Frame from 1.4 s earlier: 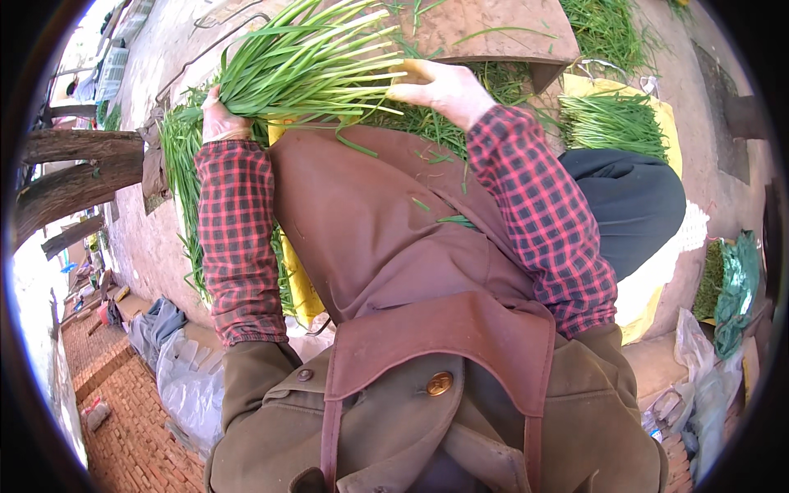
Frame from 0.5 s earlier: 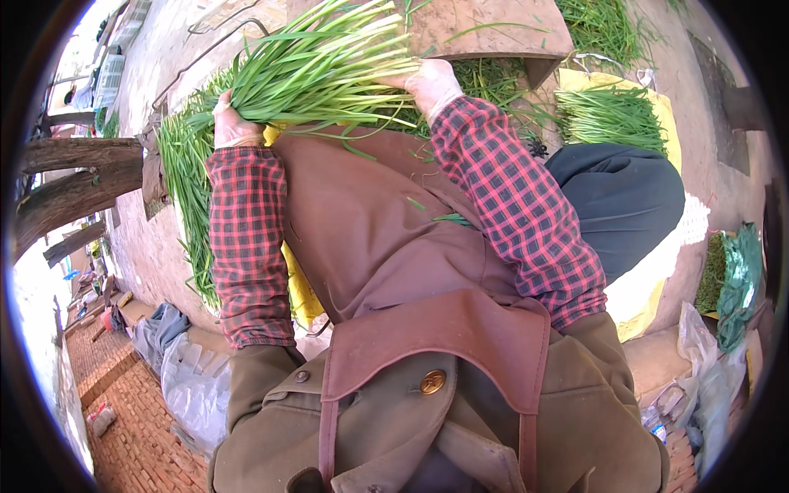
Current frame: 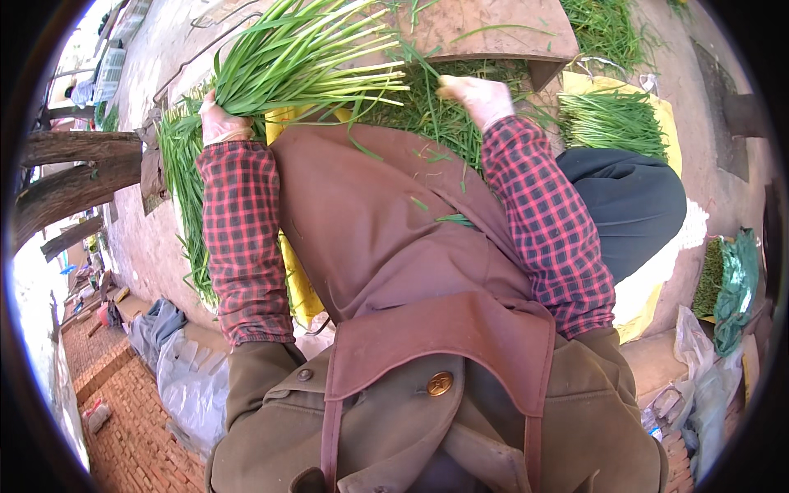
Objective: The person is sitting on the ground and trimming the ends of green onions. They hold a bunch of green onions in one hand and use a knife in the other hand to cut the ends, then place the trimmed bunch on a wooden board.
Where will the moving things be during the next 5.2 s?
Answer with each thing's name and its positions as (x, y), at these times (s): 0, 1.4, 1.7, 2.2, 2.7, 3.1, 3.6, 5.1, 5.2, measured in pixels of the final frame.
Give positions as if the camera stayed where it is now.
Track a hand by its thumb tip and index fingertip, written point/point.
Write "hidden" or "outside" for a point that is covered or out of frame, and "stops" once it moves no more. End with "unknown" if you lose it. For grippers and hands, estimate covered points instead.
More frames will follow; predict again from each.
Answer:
bunch of green onions: (296, 62) (294, 62) (293, 62) (311, 60) (292, 57) (289, 60) (266, 62) (273, 115) (273, 116)
left hand: (216, 88)/(234, 74) (214, 89)/(229, 76) (212, 91)/(228, 79) (224, 83)/(238, 68) (215, 95)/(232, 82) (212, 91)/(230, 80) (194, 86)/(212, 75) (179, 96)/(189, 97) (176, 98)/(186, 97)
right hand: (446, 85)/(448, 84) (484, 91)/(485, 96) (425, 90)/(439, 97) (378, 119)/(383, 119) (412, 109)/(419, 91) (411, 80)/(397, 82) (448, 73)/(446, 73) (421, 128)/(413, 129) (406, 135)/(397, 133)

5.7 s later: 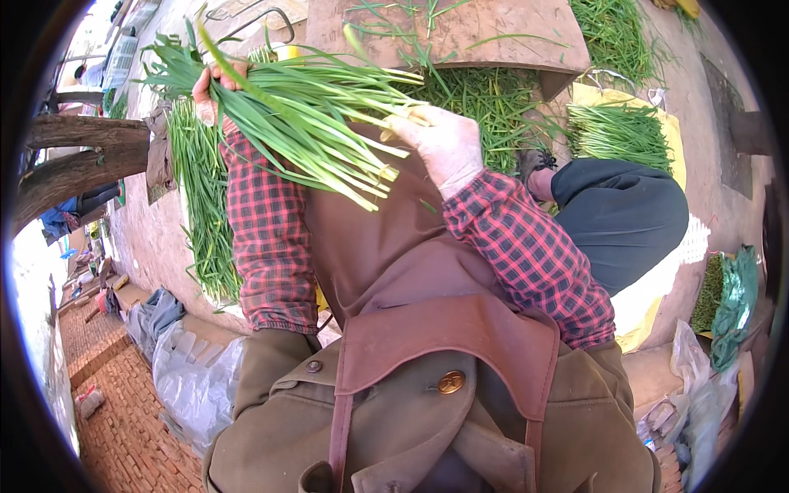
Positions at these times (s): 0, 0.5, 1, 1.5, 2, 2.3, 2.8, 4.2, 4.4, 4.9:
bunch of green onions: (298, 111) (299, 107) (291, 113) (302, 105) (296, 105) (298, 105) (304, 104) (312, 104) (314, 106) (307, 105)
left hand: (204, 76)/(215, 77) (209, 69)/(222, 68) (200, 79)/(211, 79) (212, 69)/(227, 68) (204, 81)/(212, 79) (203, 79)/(215, 78) (215, 75)/(227, 74) (223, 74)/(235, 73) stops
right hand: (395, 125)/(392, 118) (437, 154)/(432, 142) (462, 130)/(457, 128) (374, 141)/(380, 127) (470, 110)/(465, 104) (448, 132)/(446, 111) (410, 111)/(414, 108) (402, 138)/(398, 114) (400, 146)/(397, 136) (355, 196)/(358, 189)

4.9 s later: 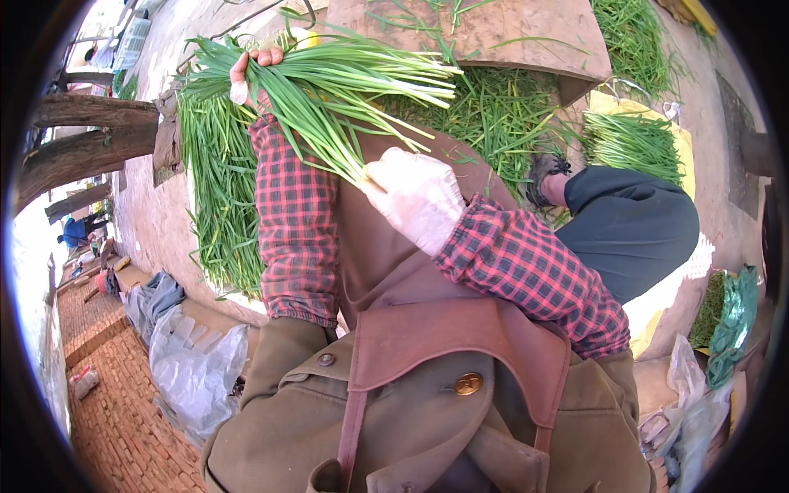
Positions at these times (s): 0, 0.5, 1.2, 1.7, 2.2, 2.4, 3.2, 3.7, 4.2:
bunch of green onions: (327, 91) (331, 92) (344, 95) (344, 86) (341, 82) (343, 78) (341, 77) (340, 77) (345, 86)
left hand: (240, 58)/(252, 57) (247, 56)/(258, 58) (268, 47)/(279, 47) (269, 46)/(279, 44) (264, 44)/(274, 45) (265, 41)/(275, 41) (263, 44)/(274, 45) (275, 37)/(289, 38) (286, 34)/(302, 38)
right hand: (373, 187)/(377, 180) (395, 145)/(400, 140) (446, 48)/(442, 65) (428, 54)/(417, 70) (448, 113)/(448, 80) (404, 132)/(415, 119) (377, 121)/(369, 105) (362, 95)/(363, 82) (431, 21)/(424, 26)

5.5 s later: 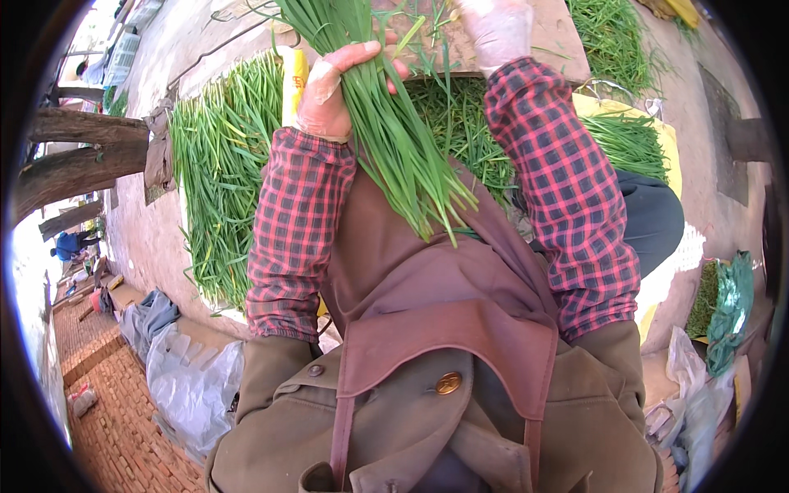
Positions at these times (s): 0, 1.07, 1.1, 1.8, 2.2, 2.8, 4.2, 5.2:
bunch of green onions: (376, 105) (345, 68) (344, 68) (378, 62) (464, 72) (542, 98) (530, 94) (442, 87)
left hand: (370, 45)/(392, 39) (288, 89)/(273, 73) (286, 93)/(269, 74) (308, 8)/(320, 6) outside (344, 84)/(333, 52) (457, 129)/(492, 127) (465, 159)/(473, 136)
right hand: outside (482, 106)/(483, 126) (479, 109)/(480, 131) (407, 95)/outside (442, 73)/(438, 59) (559, 67)/(519, 51) (548, 57)/(508, 43) (486, 81)/(477, 70)

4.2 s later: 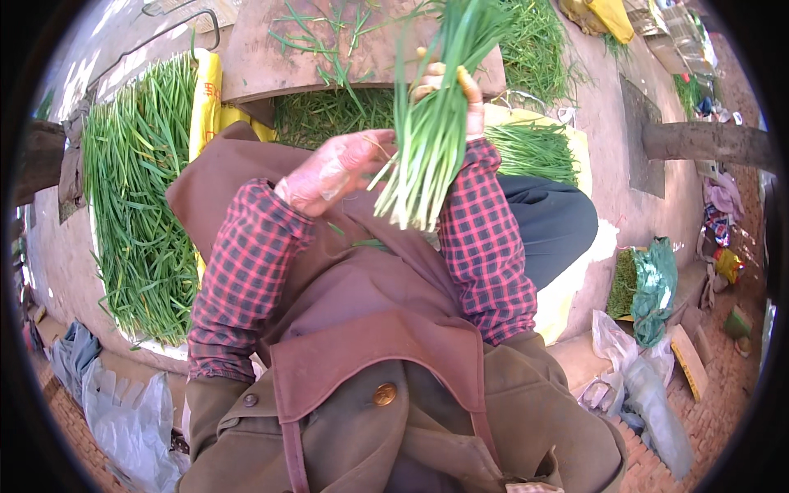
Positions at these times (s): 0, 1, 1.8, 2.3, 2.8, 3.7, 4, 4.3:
bunch of green onions: (444, 105) (354, 96) (351, 85) (396, 85) (375, 89) (306, 139) stops
left hand: (368, 141)/(402, 138) (373, 171)/(381, 147) (367, 163)/(366, 145) (383, 180)/(348, 122) (369, 156)/(371, 151) (321, 229)/(325, 212) (317, 227)/(317, 215) (311, 228)/(310, 208)
right hand: (468, 69)/(428, 54) (400, 91)/(391, 80) (381, 108)/(381, 100) (371, 126)/(372, 116) (358, 125)/(358, 122) (349, 109)/(358, 110) (366, 141)/(358, 155) (434, 124)/(425, 136)

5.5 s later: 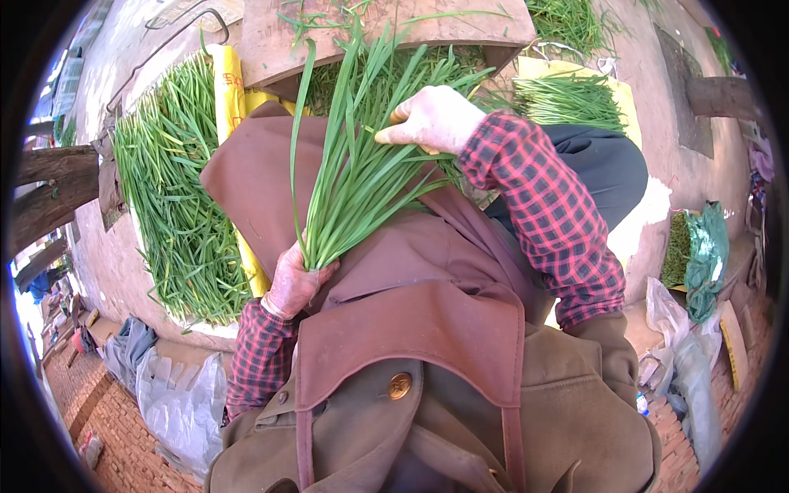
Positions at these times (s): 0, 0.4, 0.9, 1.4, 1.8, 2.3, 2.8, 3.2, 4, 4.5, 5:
bunch of green onions: (357, 166) (353, 161) (335, 140) (330, 146) (333, 144) (333, 145) (328, 141) (328, 139) (322, 102) (338, 146) (343, 160)
left hand: (335, 264)/(334, 237) (339, 263)/(333, 232) (336, 240)/(323, 215) (349, 242)/(337, 214) (353, 242)/(344, 214) (357, 245)/(352, 220) (351, 240)/(347, 219) (351, 235)/(343, 211) (227, 182)/(248, 137) (249, 209)/(278, 177) (259, 219)/(287, 191)
right hand: (386, 138)/(397, 128) (395, 88)/(401, 88) (422, 80)/(422, 65) (372, 136)/(372, 119) (370, 117)/(380, 90) (365, 113)/(375, 95) (369, 115)/(375, 119) (384, 114)/(392, 118) (507, 79)/(508, 82) (406, 73)/(401, 63) (411, 85)/(410, 92)

